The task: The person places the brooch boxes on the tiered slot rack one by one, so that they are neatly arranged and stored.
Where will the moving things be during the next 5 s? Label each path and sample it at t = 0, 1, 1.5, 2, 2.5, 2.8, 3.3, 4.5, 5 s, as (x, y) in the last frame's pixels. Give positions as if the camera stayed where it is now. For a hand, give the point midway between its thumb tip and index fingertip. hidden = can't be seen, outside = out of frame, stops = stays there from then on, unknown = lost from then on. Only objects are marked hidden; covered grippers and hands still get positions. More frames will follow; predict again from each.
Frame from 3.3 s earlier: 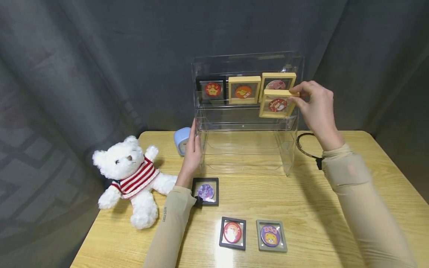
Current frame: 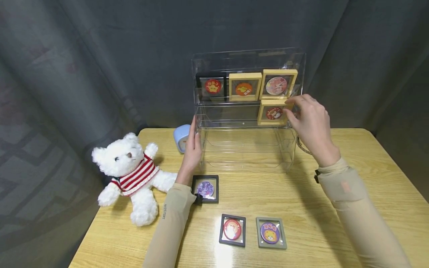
right hand: (290, 105) (260, 132) (246, 143) (229, 160) (217, 179) (216, 187) (215, 190) (218, 188) (221, 187)

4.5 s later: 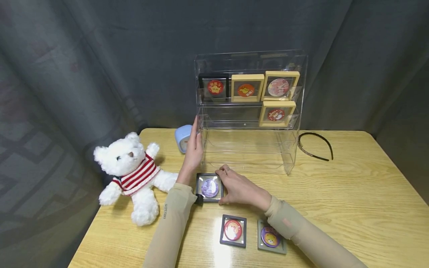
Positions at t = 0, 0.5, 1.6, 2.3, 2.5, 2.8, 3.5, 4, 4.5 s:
black brooch box with purple badge: (210, 188) (213, 186) (220, 183) (225, 185) (226, 189) (227, 187) (230, 174) (234, 164) (237, 152)
right hand: (219, 189) (222, 187) (231, 185) (233, 178) (234, 177) (236, 175) (241, 164) (246, 154) (250, 142)

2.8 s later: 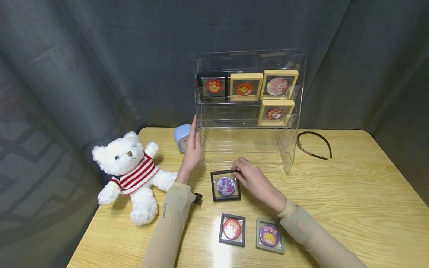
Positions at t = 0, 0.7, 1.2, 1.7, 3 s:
black brooch box with purple badge: (226, 186) (229, 174) (233, 164) (235, 151) (243, 106)
right hand: (235, 175) (239, 163) (245, 153) (249, 141) (259, 97)

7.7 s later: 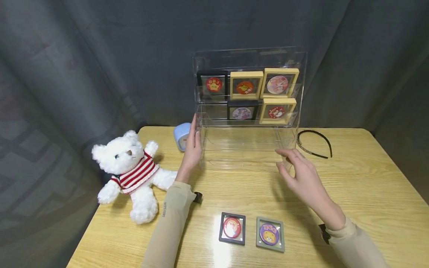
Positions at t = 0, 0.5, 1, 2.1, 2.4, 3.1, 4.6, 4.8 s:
green brooch box with bear badge: (270, 234) (270, 234) (270, 234) (270, 234) (270, 230) (266, 223) (262, 201) (263, 195)
right hand: (281, 158) (277, 184) (269, 214) (274, 241) (275, 236) (269, 226) (270, 199) (272, 192)

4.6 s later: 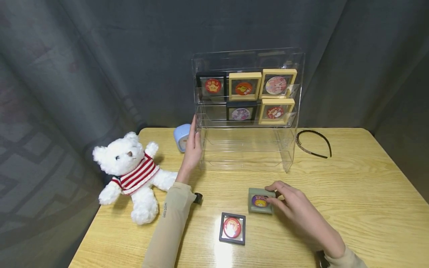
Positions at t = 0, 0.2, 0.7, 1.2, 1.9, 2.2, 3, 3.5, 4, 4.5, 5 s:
green brooch box with bear badge: (261, 201) (262, 195) (269, 179) (275, 157) (284, 132) (285, 124) (280, 129) (277, 135) (276, 136) (275, 137) (273, 138)
right hand: (269, 198) (271, 192) (279, 177) (288, 155) (300, 129) (301, 119) (291, 126) (287, 131) (286, 134) stops

